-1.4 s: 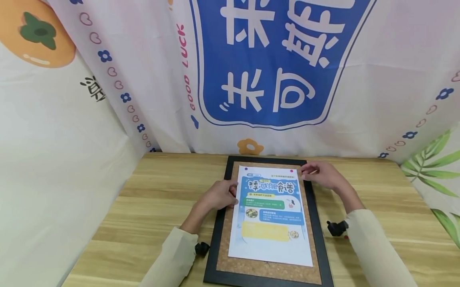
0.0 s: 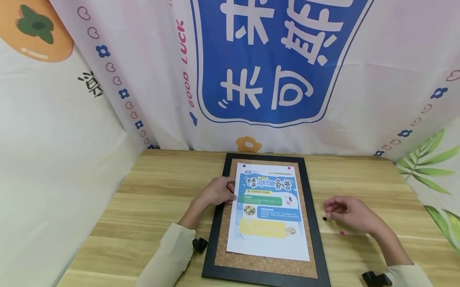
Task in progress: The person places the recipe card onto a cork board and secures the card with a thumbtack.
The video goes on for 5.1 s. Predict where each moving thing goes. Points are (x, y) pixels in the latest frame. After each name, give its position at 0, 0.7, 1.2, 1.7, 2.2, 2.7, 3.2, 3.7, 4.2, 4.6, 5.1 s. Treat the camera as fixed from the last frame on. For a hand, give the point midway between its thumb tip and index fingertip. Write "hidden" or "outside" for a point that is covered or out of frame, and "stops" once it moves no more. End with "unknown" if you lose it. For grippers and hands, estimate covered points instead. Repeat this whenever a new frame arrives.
black thumbtack: (325, 218) (325, 218) (322, 220) (323, 219) (316, 216) (306, 218) (296, 218) (285, 221) (280, 221) (269, 225) (255, 229)
right hand: (318, 211) (316, 218) (313, 218) (314, 217) (307, 215) (298, 214) (287, 215) (278, 218) (272, 219) (262, 222) (248, 227)

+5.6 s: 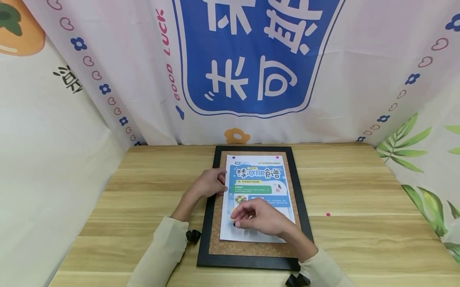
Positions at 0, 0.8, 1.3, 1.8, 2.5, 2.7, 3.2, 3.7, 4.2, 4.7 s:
black thumbtack: (234, 224) (227, 232) stops
right hand: (227, 221) (220, 229) stops

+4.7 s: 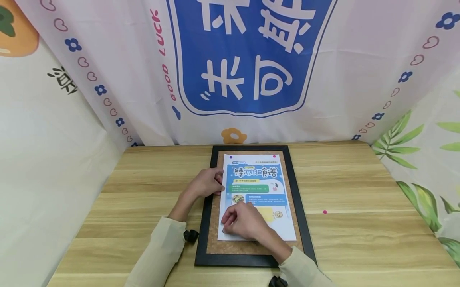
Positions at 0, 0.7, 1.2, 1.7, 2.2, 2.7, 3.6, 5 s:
right hand: (217, 228) (217, 228) (221, 229) (232, 228) (248, 226) (263, 222) (289, 214) (314, 210)

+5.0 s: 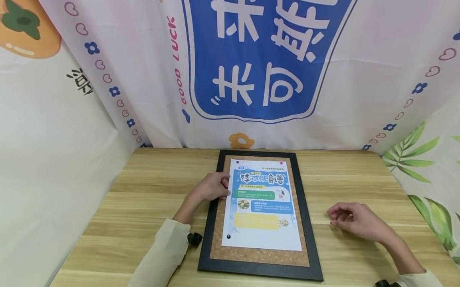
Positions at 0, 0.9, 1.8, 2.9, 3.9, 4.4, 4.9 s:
pink thumbtack: (331, 223) (331, 222) (331, 222) (307, 223) (289, 229) (288, 235) (293, 240)
right hand: (322, 219) (322, 222) (322, 222) (298, 220) (281, 226) (279, 231) (282, 236)

